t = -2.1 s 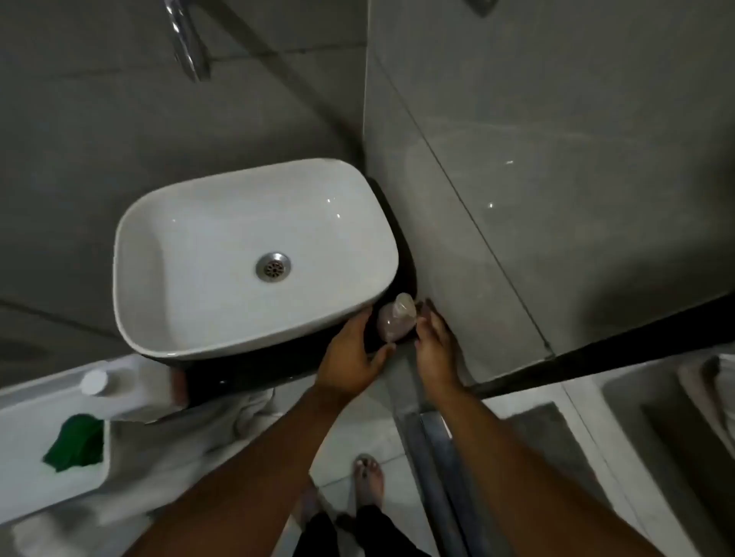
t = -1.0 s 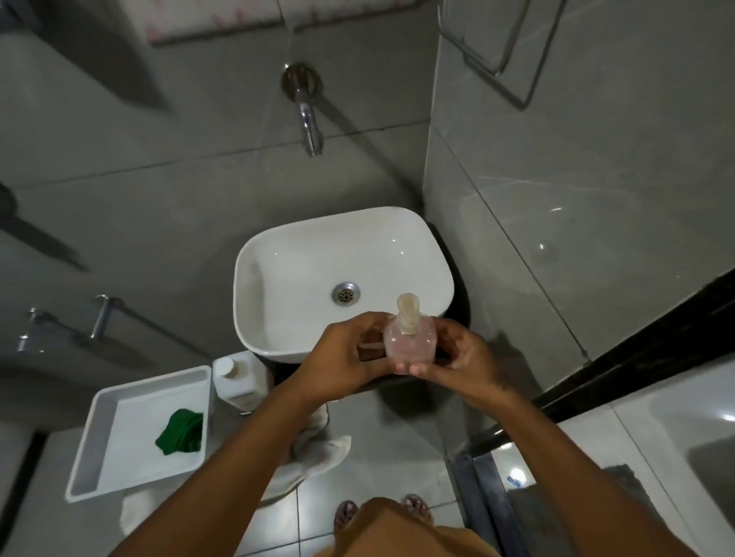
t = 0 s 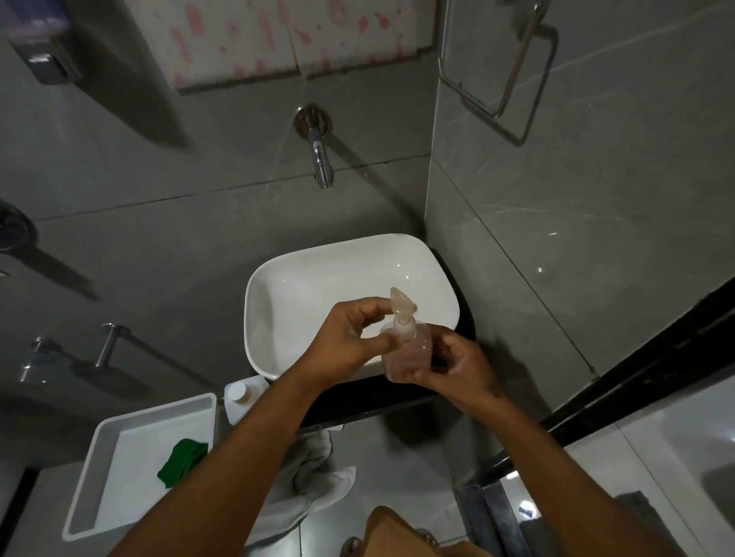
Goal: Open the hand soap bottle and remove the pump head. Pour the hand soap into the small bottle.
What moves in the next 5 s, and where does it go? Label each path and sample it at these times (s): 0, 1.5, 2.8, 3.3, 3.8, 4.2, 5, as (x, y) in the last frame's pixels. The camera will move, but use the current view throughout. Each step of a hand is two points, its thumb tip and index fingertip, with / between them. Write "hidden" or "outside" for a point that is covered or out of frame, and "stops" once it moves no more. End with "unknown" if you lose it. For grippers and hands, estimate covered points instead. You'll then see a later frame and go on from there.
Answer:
small clear pink soap bottle: (408, 355) (441, 362) (452, 373) (447, 382) (456, 374) stops
pump head with dip tube: (403, 312) (323, 369) (352, 398) stops
left hand: (407, 335)/(409, 308) (329, 375)/(325, 368) (348, 388)/(354, 409) (452, 406)/(444, 367) (457, 385)/(455, 360) (447, 382)/(449, 359) (399, 431)/(410, 401)
right hand: (402, 375)/(410, 327) (436, 386)/(445, 341) (457, 403)/(455, 358) (456, 408)/(454, 364) (472, 382)/(465, 362) (472, 368)/(468, 359) (458, 407)/(455, 409)

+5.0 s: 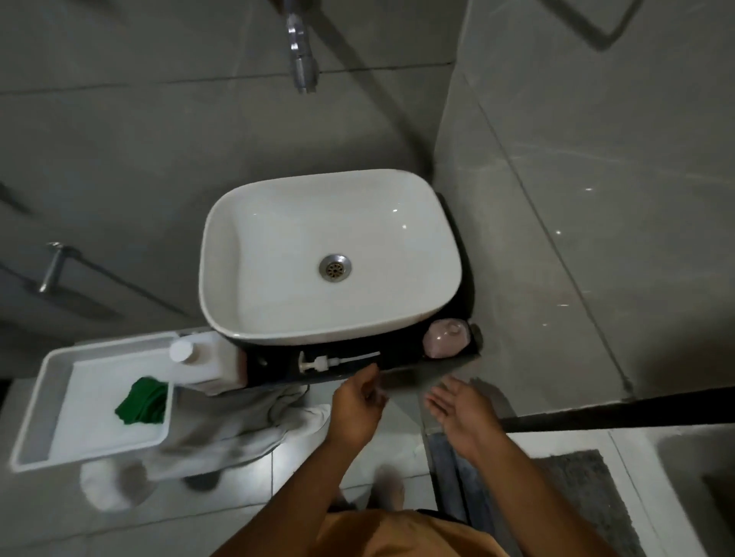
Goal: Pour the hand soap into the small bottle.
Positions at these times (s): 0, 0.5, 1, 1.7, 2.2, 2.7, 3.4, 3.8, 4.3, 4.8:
white rectangular soap refill bottle: (208, 363) (208, 363) (206, 364) (206, 336) (208, 336) (207, 339) (165, 379) (163, 378) (186, 365) (236, 357)
small white screw cap: (181, 350) (181, 350) (194, 345) (136, 305) (148, 298) (156, 271) (270, 368) stops
left hand: (373, 399)/(388, 370) (209, 408)/(184, 358) (212, 394)/(188, 350) (201, 358)/(184, 309) (209, 359)/(189, 303) (205, 369)/(187, 308) (168, 413)/(145, 360) (163, 414)/(143, 362) (185, 404)/(171, 351) (236, 400)/(223, 344)
right hand: (442, 382)/(437, 381) (254, 360)/(254, 358) (211, 340)/(220, 332) (163, 323)/(120, 314) (156, 327)/(131, 298) (182, 290)/(142, 286) (271, 386)/(275, 365) (267, 382)/(272, 368) (389, 371)/(428, 360) (421, 344)/(462, 332)

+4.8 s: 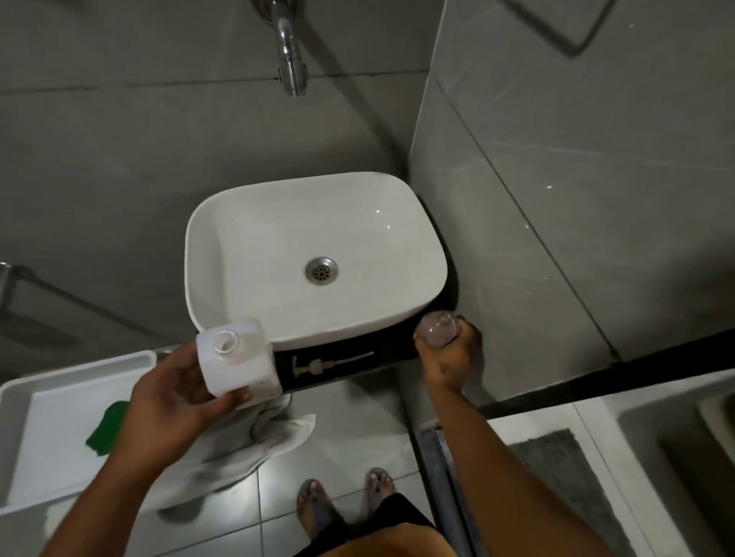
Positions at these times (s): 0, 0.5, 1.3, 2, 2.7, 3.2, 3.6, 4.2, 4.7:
small clear pink soap bottle: (438, 330) (405, 334) (358, 325) (356, 313) (346, 293) (341, 288) stops
white rectangular soap refill bottle: (238, 363) (242, 304) (251, 278) (242, 264) (221, 242) (214, 232) (208, 229) (202, 227) (202, 222)
left hand: (242, 406)/(222, 350) (250, 351)/(225, 276) (236, 334)/(243, 239) (229, 318)/(243, 225) (214, 288)/(227, 201) (210, 281)/(219, 195) (205, 278)/(212, 191) (201, 278)/(208, 188) (200, 273)/(209, 188)
right hand: (415, 337)/(452, 323) (377, 368)/(418, 306) (337, 361)/(366, 278) (335, 353)/(361, 271) (324, 325)/(349, 252) (320, 323)/(347, 249) stops

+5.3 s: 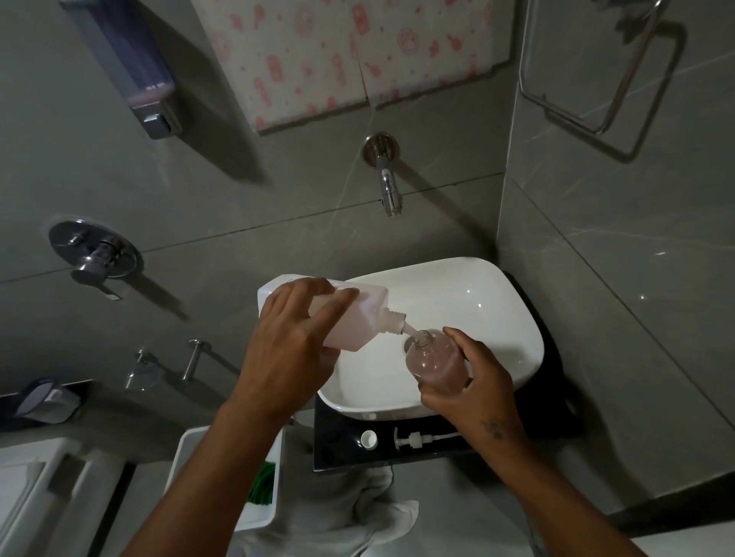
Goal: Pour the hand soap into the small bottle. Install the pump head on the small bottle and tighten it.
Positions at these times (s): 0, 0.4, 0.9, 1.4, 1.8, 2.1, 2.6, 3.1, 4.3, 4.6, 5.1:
small clear pink soap bottle: (436, 362) (438, 361) (439, 359) (439, 360) (439, 360) (439, 361) (434, 363) (442, 363) (452, 394) (451, 396) (488, 411)
white rectangular soap refill bottle: (335, 312) (337, 311) (341, 309) (342, 310) (342, 310) (340, 310) (343, 318) (338, 345) (306, 435) (324, 438) (324, 438)
left hand: (331, 348)/(341, 291) (333, 346)/(342, 291) (335, 345)/(346, 289) (338, 348)/(346, 292) (337, 346)/(346, 291) (335, 346)/(345, 291) (338, 353)/(346, 296) (347, 376)/(327, 322) (306, 463)/(309, 417) (321, 468)/(289, 420) (411, 460)/(411, 441)
right hand: (418, 391)/(441, 330) (422, 390)/(445, 330) (424, 389)/(447, 330) (423, 390)/(447, 330) (421, 389)/(447, 330) (422, 391)/(446, 331) (417, 392)/(442, 333) (426, 393)/(449, 334) (437, 430)/(455, 370) (435, 432)/(455, 371) (469, 446)/(493, 385)

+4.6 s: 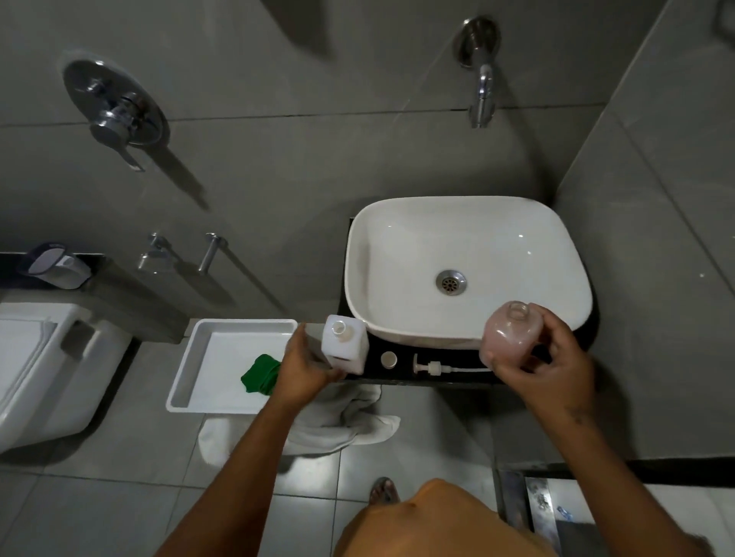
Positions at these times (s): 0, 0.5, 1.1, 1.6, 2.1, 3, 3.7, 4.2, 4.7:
small clear pink soap bottle: (511, 334) (546, 355) (565, 350) (554, 338) (544, 334) (529, 330) stops
pump head with dip tube: (435, 368) (435, 368) (436, 370) (505, 241) (532, 256) (540, 288) (527, 292) (538, 288) (539, 290)
left hand: (346, 376)/(317, 327) (432, 385)/(434, 368) (435, 383)/(440, 371) (529, 250)/(526, 223) (555, 264)/(563, 237) (556, 319)/(557, 288) (532, 308)/(541, 289) (564, 317)/(559, 285) (538, 311)/(544, 292)
right hand: (486, 365)/(520, 310) (516, 383)/(559, 331) (535, 372)/(582, 325) (523, 359)/(571, 314) (513, 357)/(560, 308) (505, 353)/(544, 301) stops

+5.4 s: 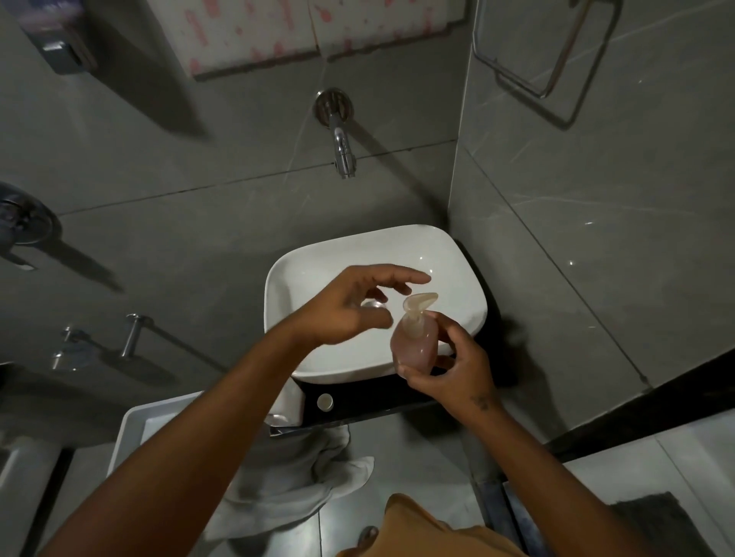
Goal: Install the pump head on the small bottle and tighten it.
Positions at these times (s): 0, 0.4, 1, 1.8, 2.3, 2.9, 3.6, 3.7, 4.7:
small clear pink soap bottle: (415, 345) (413, 341) (414, 346) (419, 344) (444, 358) (484, 363) (482, 363) stops
pump head with dip tube: (417, 308) (411, 306) (411, 309) (392, 311) (449, 332) (491, 348) stops
left hand: (388, 319)/(423, 278) (397, 308)/(430, 292) (423, 324)/(420, 297) (400, 358)/(417, 314) (447, 379)/(440, 339) (483, 377)/(479, 353) (480, 376)/(469, 354) (481, 376)/(469, 353) (297, 448)/(272, 428)
right hand: (399, 370)/(426, 313) (398, 369)/(422, 314) (398, 373)/(424, 315) (437, 357)/(434, 322) (472, 358)/(469, 350) (504, 363)/(500, 359) (501, 361)/(500, 356) (501, 359)/(500, 355) (351, 411)/(359, 403)

